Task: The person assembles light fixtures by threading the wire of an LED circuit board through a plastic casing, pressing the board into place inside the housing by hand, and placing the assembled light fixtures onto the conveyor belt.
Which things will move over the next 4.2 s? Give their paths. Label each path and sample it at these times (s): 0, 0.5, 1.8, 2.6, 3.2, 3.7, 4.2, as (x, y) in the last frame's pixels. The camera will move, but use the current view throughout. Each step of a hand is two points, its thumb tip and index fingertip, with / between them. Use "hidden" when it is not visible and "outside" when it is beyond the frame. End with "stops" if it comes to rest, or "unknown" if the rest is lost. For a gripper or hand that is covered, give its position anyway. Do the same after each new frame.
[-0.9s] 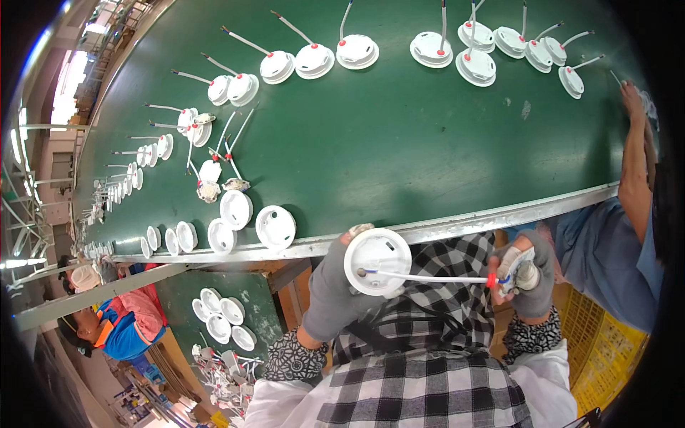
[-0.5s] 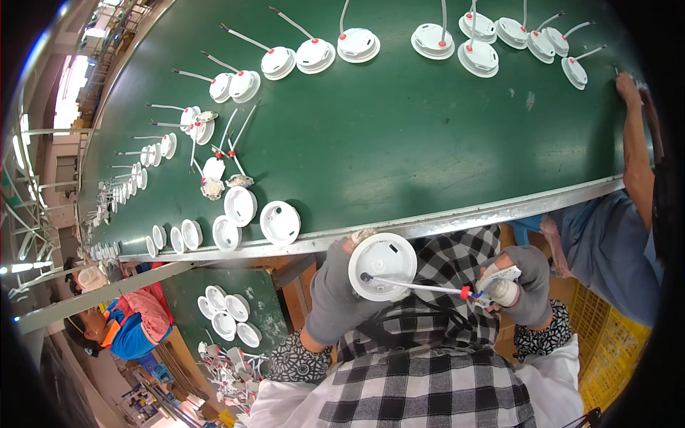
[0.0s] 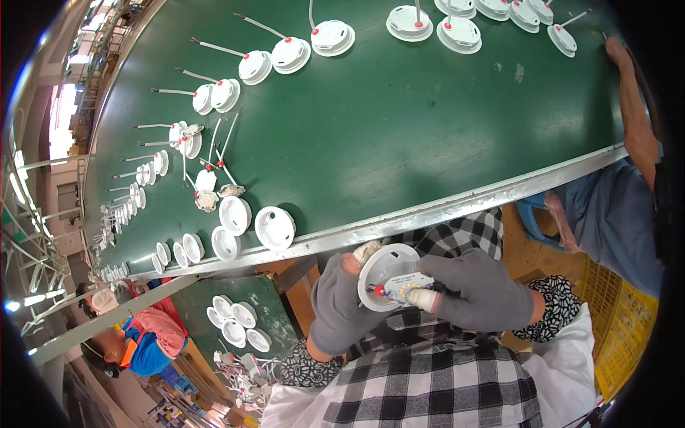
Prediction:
round white plastic casing: (390, 276) (385, 282) (418, 311) (441, 328) (432, 327) (419, 345) (437, 320)
LED circuit board with white wire and red grommet: (408, 286) (393, 286) (429, 313) (432, 336) (425, 333) (425, 324) (425, 315)
left hand: (400, 292)/(367, 250) (401, 301)/(387, 263) (400, 327)/(403, 321) (414, 343)/(417, 344) (409, 335)/(410, 339) (396, 353)/(393, 356) (405, 310)/(409, 324)
right hand: (418, 302)/(410, 275) (404, 313)/(406, 259) (420, 348)/(407, 289) (445, 355)/(422, 319) (428, 350)/(415, 310) (421, 343)/(406, 325) (442, 317)/(412, 309)

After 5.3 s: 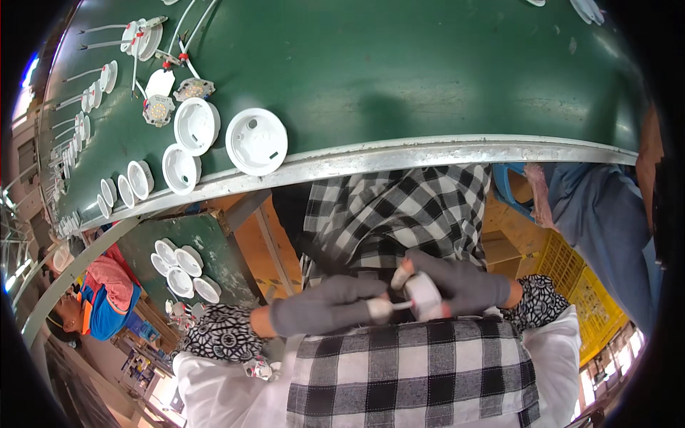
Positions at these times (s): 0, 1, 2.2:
round white plastic casing: (424, 296) (440, 298) (407, 258)
LED circuit board with white wire and red grommet: (415, 303) (433, 304) (401, 260)
left hand: (387, 308)/(383, 322) (407, 298)/(390, 325) (386, 236)/(413, 220)
right hand: (415, 306)/(399, 278) (438, 315)/(409, 292) (440, 264)/(426, 269)

